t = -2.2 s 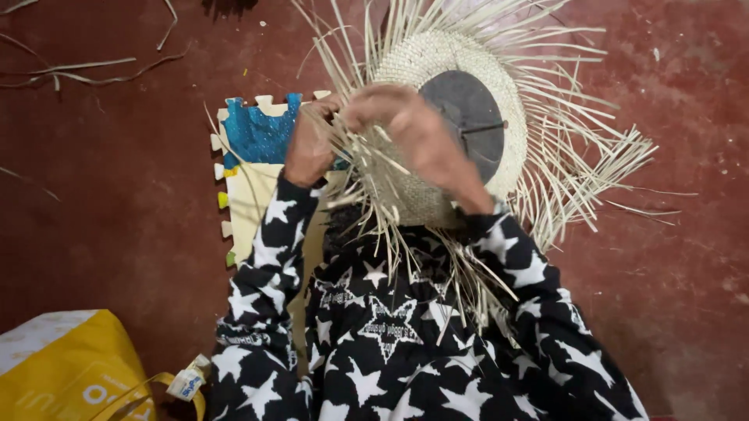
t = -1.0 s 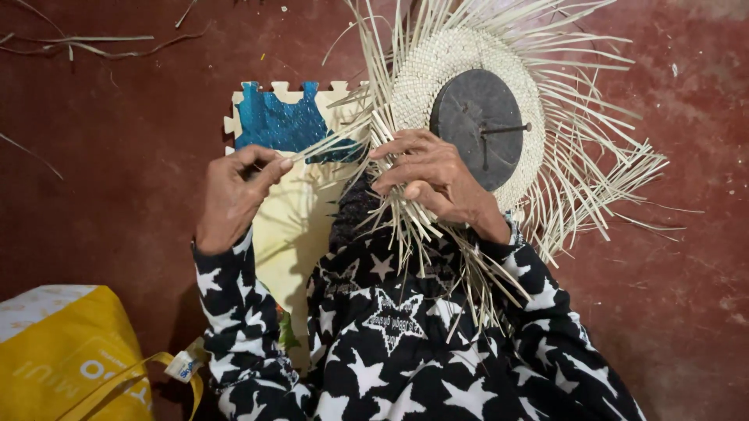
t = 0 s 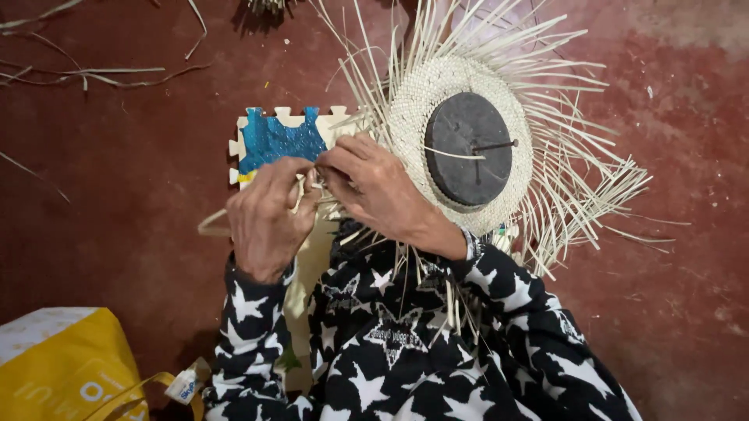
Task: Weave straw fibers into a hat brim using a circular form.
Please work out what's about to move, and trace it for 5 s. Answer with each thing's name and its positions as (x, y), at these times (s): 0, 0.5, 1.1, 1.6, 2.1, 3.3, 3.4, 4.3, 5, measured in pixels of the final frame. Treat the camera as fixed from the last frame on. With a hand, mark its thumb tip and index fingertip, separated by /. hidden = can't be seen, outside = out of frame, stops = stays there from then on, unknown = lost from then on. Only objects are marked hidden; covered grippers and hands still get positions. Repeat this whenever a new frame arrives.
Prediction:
left hand: (311, 181)/(312, 174) (316, 179)/(315, 178) (303, 206)/(309, 210) (305, 170)/(309, 158) (303, 200)/(293, 169) (412, 280)/(416, 211) (340, 266)/(370, 215) (386, 130)/(381, 141) (390, 121)/(380, 142)
right hand: (324, 169)/(319, 169) (336, 173)/(335, 171) (507, 154)/(488, 138) (485, 90)/(460, 79) (433, 180)/(437, 148) (429, 226)/(403, 205) (429, 220)/(404, 202) (416, 218)/(399, 204) (507, 262)/(451, 200)

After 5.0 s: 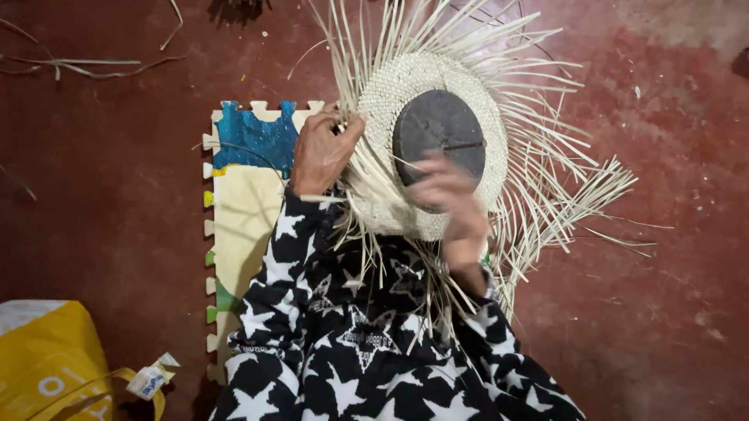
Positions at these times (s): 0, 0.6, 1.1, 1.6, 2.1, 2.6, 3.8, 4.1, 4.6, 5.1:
partly woven straw hat on a dark circular form: (431, 144) (424, 146) (437, 162) (427, 162) (442, 179) (407, 144) (420, 150) (421, 148) (430, 144) (423, 150)
left hand: (359, 112)/(351, 134) (359, 139)/(359, 136) (396, 226)/(392, 207) (371, 221)/(364, 200) (395, 244)/(400, 240) (343, 171)/(341, 211) (348, 189)/(351, 216) (350, 181)/(351, 205) (226, 366)/(227, 362) (309, 230)/(294, 203)
right hand: (460, 261)/(409, 195) (461, 137)/(438, 151) (489, 171)/(466, 178) (479, 177)/(450, 177) (518, 200)/(481, 202) (445, 157)/(426, 159) (495, 137)/(493, 151) (557, 161)/(587, 150) (317, 265)/(355, 188) (409, 268)/(391, 216)

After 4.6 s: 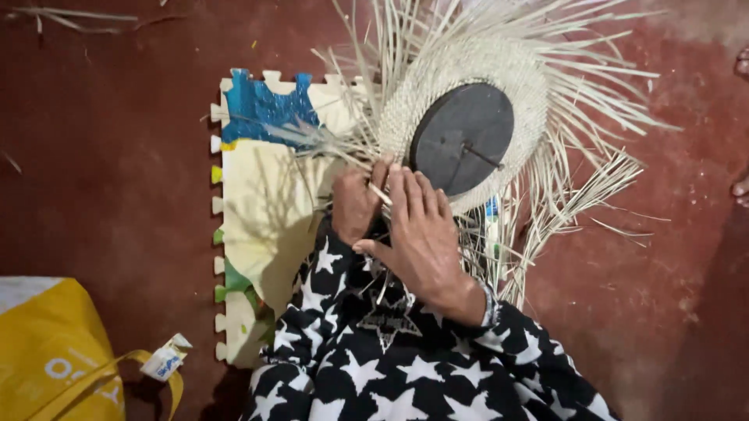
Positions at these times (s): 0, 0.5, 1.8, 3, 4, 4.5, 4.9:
partly woven straw hat on a dark circular form: (460, 129) (461, 135) (468, 143) (439, 143) (450, 135) (448, 137) (445, 139)
left hand: (239, 350)/(240, 347) (354, 214)/(334, 185) (364, 219)/(349, 189) (366, 178)/(365, 169) (367, 176)/(362, 180) (360, 189)/(361, 189) (353, 184)/(365, 188)
right hand: (352, 250)/(397, 172) (440, 255)/(424, 201) (408, 246)/(409, 217) (399, 214)/(385, 200) (315, 258)/(306, 262) (360, 259)/(346, 261) (382, 191)/(382, 176)

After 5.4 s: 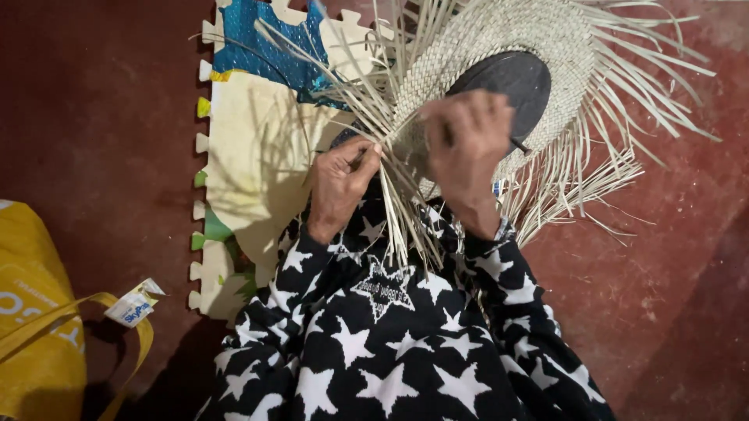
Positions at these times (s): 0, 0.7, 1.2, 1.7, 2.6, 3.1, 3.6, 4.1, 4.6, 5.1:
left hand: (379, 147)/(386, 157) (375, 154)/(382, 150) (355, 163)/(378, 143) (364, 139)/(374, 139) (373, 138)/(381, 131) (385, 144)/(381, 146) (380, 145)/(380, 139) (388, 126)/(386, 135) (392, 133)/(387, 138) (398, 151)/(390, 140)
right hand: (428, 106)/(429, 116) (390, 152)/(382, 146) (386, 157)/(378, 149) (388, 167)/(380, 159) (401, 155)/(398, 160) (379, 134)/(390, 145) (381, 124)/(386, 120) (415, 179)/(412, 180) (430, 139)/(412, 140) (375, 161)/(369, 141)

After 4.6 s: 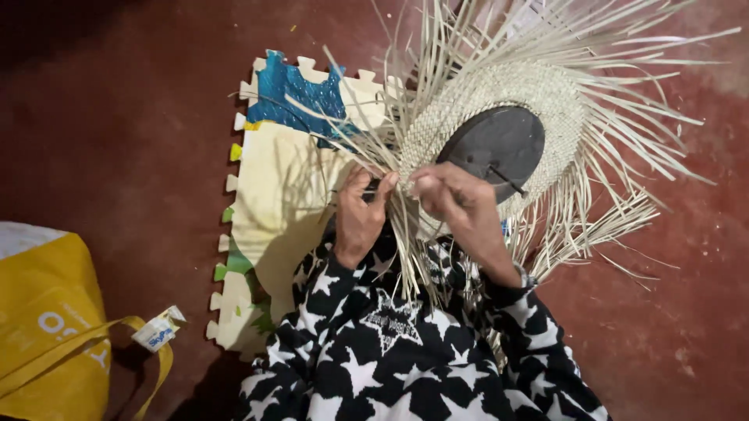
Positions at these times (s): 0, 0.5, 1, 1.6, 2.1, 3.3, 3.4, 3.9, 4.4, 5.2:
left hand: (396, 176)/(391, 180) (402, 192)/(395, 182) (392, 181)/(389, 177) (389, 180)/(387, 198) (404, 164)/(402, 166) (412, 170)/(395, 161) (405, 171)/(390, 162) (388, 184)/(388, 198) (382, 189)/(390, 188) (385, 200)/(383, 193)
right hand: (426, 182)/(411, 182) (378, 201)/(372, 184) (389, 175)/(389, 164) (426, 175)/(418, 178) (430, 205)/(419, 198) (384, 222)/(391, 224) (369, 257)/(367, 257) (443, 246)/(434, 245) (404, 199)/(386, 194) (395, 180)/(389, 174)

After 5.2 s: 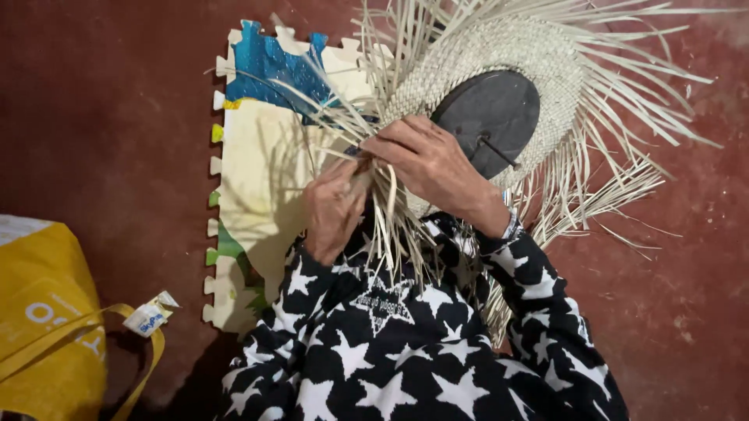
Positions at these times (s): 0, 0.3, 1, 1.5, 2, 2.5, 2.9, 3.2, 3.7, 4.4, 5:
left hand: (370, 175)/(369, 168) (362, 187)/(374, 166) (362, 154)/(368, 153) (357, 154)/(368, 149) (364, 143)/(372, 146) (364, 144)/(368, 159) (371, 142)/(377, 148) (368, 156)/(371, 153) (372, 144)/(380, 155) (373, 145)/(389, 145) (307, 96)/(326, 105)
right hand: (377, 154)/(370, 147) (374, 153)/(369, 154) (374, 173)/(372, 164) (373, 152)/(373, 152) (380, 137)/(371, 140) (387, 156)/(384, 144) (379, 133)/(379, 134) (380, 136)/(380, 125) (388, 153)/(390, 149) (357, 250)/(359, 183) (382, 225)/(384, 219)

